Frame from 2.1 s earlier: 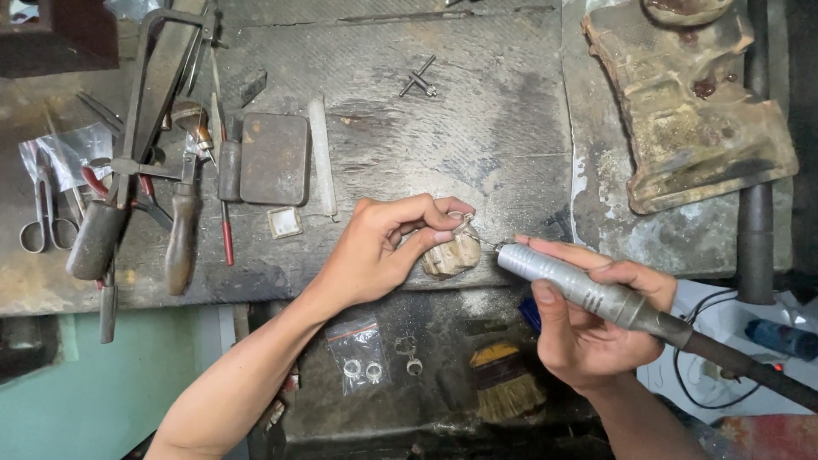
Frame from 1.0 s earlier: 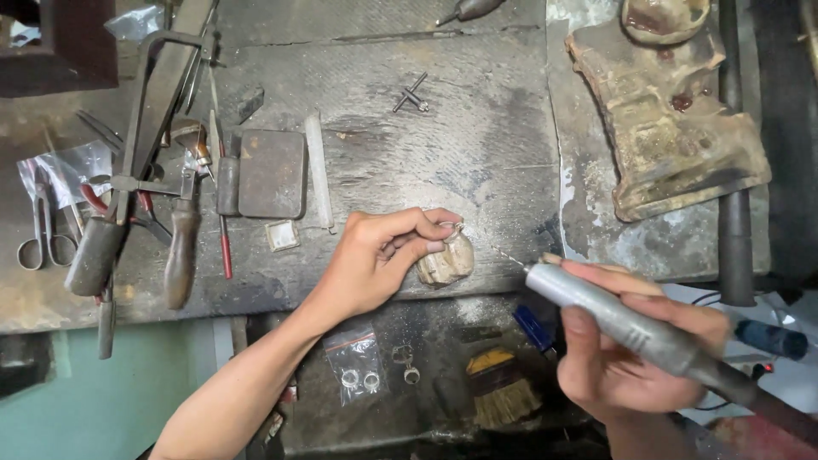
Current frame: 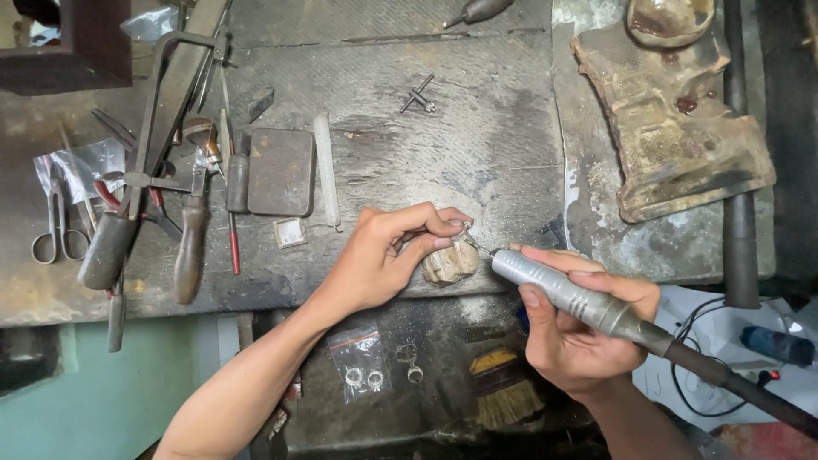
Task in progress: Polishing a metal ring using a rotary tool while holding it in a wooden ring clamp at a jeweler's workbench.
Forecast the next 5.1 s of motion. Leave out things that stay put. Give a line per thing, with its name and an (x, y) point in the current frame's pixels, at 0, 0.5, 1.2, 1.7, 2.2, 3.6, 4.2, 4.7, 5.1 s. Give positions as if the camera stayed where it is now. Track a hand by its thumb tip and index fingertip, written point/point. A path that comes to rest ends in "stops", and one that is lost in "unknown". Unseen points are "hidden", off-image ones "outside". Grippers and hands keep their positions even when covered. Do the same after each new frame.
silver ring: (463, 226) (463, 228) (463, 229) (459, 238) (415, 201) (406, 209) (447, 234) (455, 232) (456, 232)
silver rotary tool handpiece: (573, 298) (573, 299) (569, 300) (609, 322) (791, 373) (719, 342) (605, 291) (576, 289) (578, 288)
left hand: (447, 238)/(452, 242) (448, 239)/(451, 245) (448, 240)/(444, 250) (445, 239)/(455, 246) (408, 210)/(415, 208) (414, 229)/(402, 209) (443, 245)/(445, 230) (447, 245)/(450, 240) (446, 245)/(448, 243)
right hand: (527, 285)/(583, 280) (526, 285)/(582, 280) (516, 279)/(568, 276) (571, 297)/(591, 278) outside/(758, 320) (683, 310)/(748, 313) (571, 288)/(623, 278) (536, 282)/(592, 277) (534, 280)/(593, 277)

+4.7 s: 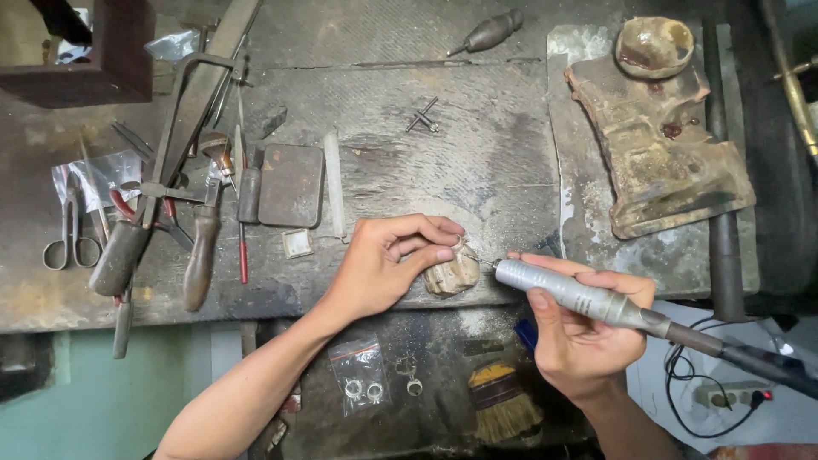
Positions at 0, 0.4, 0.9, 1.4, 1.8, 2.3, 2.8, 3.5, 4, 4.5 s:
right hand: (535, 289)/(587, 285) (533, 287)/(588, 284) (532, 288)/(586, 287) (523, 286)/(580, 283) (539, 288)/(598, 283) (553, 280)/(595, 276) (549, 280)/(600, 276) (525, 277)/(574, 272) (532, 276)/(555, 263) (534, 276)/(554, 262)

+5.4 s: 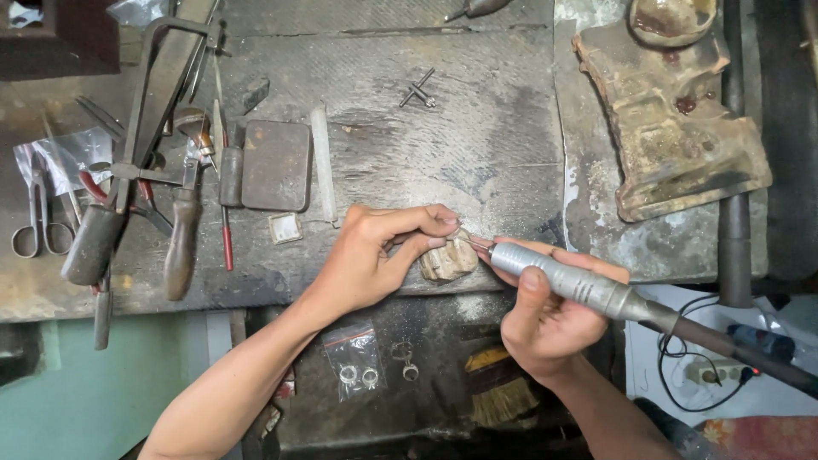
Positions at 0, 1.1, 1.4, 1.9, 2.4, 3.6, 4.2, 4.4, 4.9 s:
silver ring: (455, 229) (454, 230) (454, 229) (454, 230) (456, 230) (456, 230) (416, 197) (413, 197) (416, 206)
silver rotary tool handpiece: (569, 281) (573, 280) (572, 279) (573, 279) (577, 275) (595, 279) (566, 202) stops
dark bulb-handled graver: (484, 5) (484, 5) (484, 5) (484, 5) (484, 5) (484, 5) (484, 5) (484, 5) (507, 107)
left hand: (439, 240)/(452, 230) (440, 239)/(452, 233) (437, 237)/(452, 229) (438, 238)/(452, 231) (438, 238)/(451, 231) (440, 238)/(451, 236) (407, 213)/(419, 182) (402, 214)/(418, 181) (403, 218)/(423, 189)
right hand: (529, 270)/(561, 257) (533, 266)/(560, 254) (535, 265)/(562, 252) (534, 264)/(558, 251) (535, 261)/(561, 250) (560, 261)/(580, 249) (588, 241)/(569, 224) (556, 192)/(560, 144) (485, 42)/(454, 0)

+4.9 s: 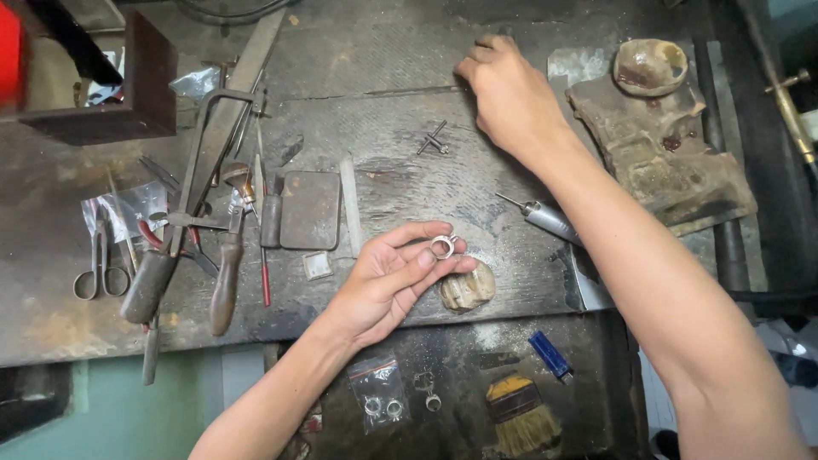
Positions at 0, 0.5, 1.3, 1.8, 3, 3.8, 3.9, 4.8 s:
silver ring: (442, 247) (469, 252) (484, 270) (482, 268) (482, 269) (483, 273) (484, 274) (462, 263)
silver rotary tool handpiece: (553, 224) (553, 224) (553, 224) (553, 224) (553, 224) (553, 224) (553, 224) (602, 277)
dark bulb-handled graver: (520, 157) (547, 256) (541, 298) (537, 295) (501, 268) (504, 270) (526, 283) (543, 135)
left hand: (432, 258)/(448, 231) (470, 271)/(467, 243) (481, 281)/(485, 270) (480, 276)/(488, 267) (476, 274)/(481, 269) (479, 280)/(486, 273) (479, 280)/(487, 273) (455, 248)/(477, 248)
right hand: (492, 99)/(464, 67) (506, 240)/(499, 235) (508, 285)/(496, 270) (504, 282)/(494, 269) (505, 286)/(514, 290) (512, 291)/(510, 286) (502, 280)/(505, 291) (556, 178)/(566, 151)

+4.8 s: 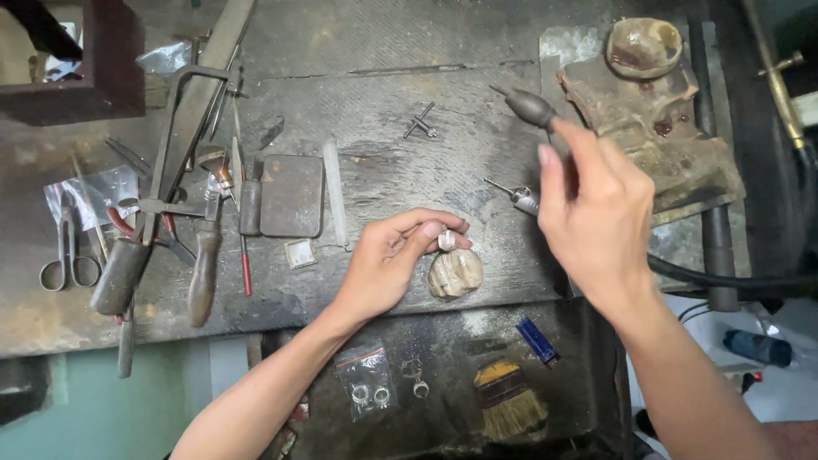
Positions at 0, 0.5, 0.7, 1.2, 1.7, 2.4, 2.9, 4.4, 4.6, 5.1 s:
silver ring: (446, 240) (440, 236) (441, 241) (464, 249) (465, 244) (466, 243) (465, 245) stops
silver rotary tool handpiece: (583, 241) (597, 258) (634, 343) (609, 316) (574, 276) (570, 293) (569, 295) (567, 305) stops
dark bulb-handled graver: (529, 107) (507, 135) stops
left hand: (439, 224)/(461, 226) (439, 234)/(442, 222) (425, 222)/(447, 229) (463, 253)/(465, 233) (452, 252)/(462, 249) (457, 256)/(463, 248) (458, 254)/(462, 249) (461, 261)/(462, 262) stops
right hand: (542, 153)/(553, 125) (592, 260)/(594, 242) (617, 336)/(646, 326) (574, 312)/(596, 297) (541, 272)/(570, 256) (532, 284)/(573, 274) (534, 285)/(574, 277) (511, 281)/(541, 272) stops

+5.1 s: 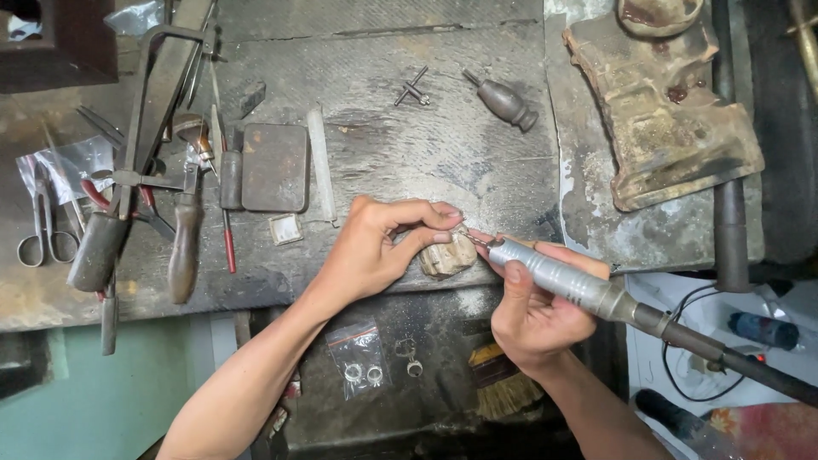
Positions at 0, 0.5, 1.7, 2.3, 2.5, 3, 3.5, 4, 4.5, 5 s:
silver rotary tool handpiece: (565, 281) (565, 278) (562, 277) (560, 274) (564, 270) (618, 276) (579, 272) (565, 283) (553, 285) (554, 286)
right hand: (509, 255)/(536, 241) (513, 254)/(537, 241) (502, 251)/(538, 237) (497, 252)/(540, 233) (507, 253)/(537, 234) (566, 264)/(650, 252) (547, 267)/(592, 257) (526, 275)/(576, 267) (502, 263)/(553, 262) (500, 261)/(551, 261)

